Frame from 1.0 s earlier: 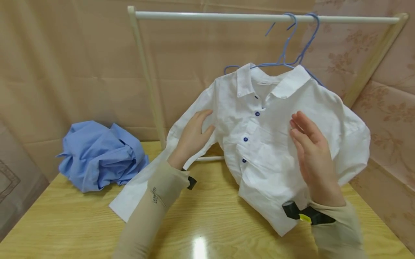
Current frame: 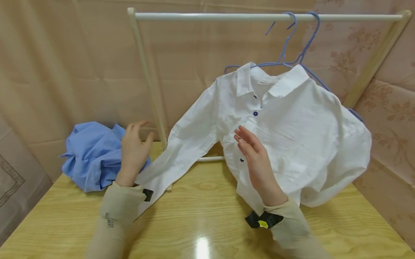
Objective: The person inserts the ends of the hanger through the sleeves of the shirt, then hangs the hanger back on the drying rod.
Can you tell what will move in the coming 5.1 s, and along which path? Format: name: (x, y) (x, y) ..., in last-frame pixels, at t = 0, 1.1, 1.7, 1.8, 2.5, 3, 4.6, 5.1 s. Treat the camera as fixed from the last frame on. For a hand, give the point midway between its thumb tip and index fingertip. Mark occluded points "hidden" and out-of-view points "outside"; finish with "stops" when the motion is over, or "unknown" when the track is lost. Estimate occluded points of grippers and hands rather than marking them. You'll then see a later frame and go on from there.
light blue collared shirt: (101, 156) (106, 153) (108, 153) (106, 151) (94, 125) (93, 121) (186, 142) (190, 143)
left hand: (150, 127) (96, 153) (87, 154) (85, 150) (72, 120) (68, 116) (170, 142) (167, 149)
right hand: (241, 134) (209, 144) (192, 153) (191, 153) (181, 148) (172, 143) (199, 134) unknown

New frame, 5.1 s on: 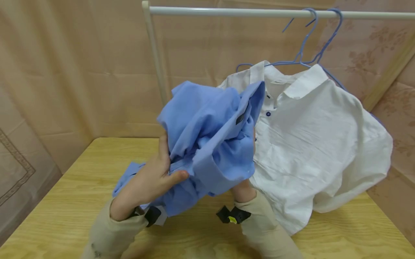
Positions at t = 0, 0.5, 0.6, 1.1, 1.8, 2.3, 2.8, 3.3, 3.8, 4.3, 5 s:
light blue collared shirt: (204, 142) (205, 144) (203, 147) (190, 167) (190, 186) (190, 188) (190, 190) (187, 187) (186, 186) (190, 190) (192, 189)
left hand: (178, 147) (166, 177) (158, 171) (150, 145) (178, 165) (183, 166) (190, 165) (186, 151) (178, 147) (184, 155) (170, 147)

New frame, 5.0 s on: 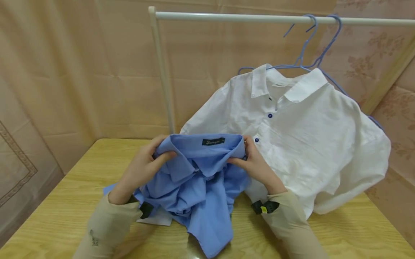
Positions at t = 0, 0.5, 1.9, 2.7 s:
light blue collared shirt: (198, 187) (207, 182) (204, 180) (203, 185)
left hand: (176, 148) (177, 147) (181, 132) (182, 134)
right hand: (232, 150) (252, 137) (236, 131) (234, 138)

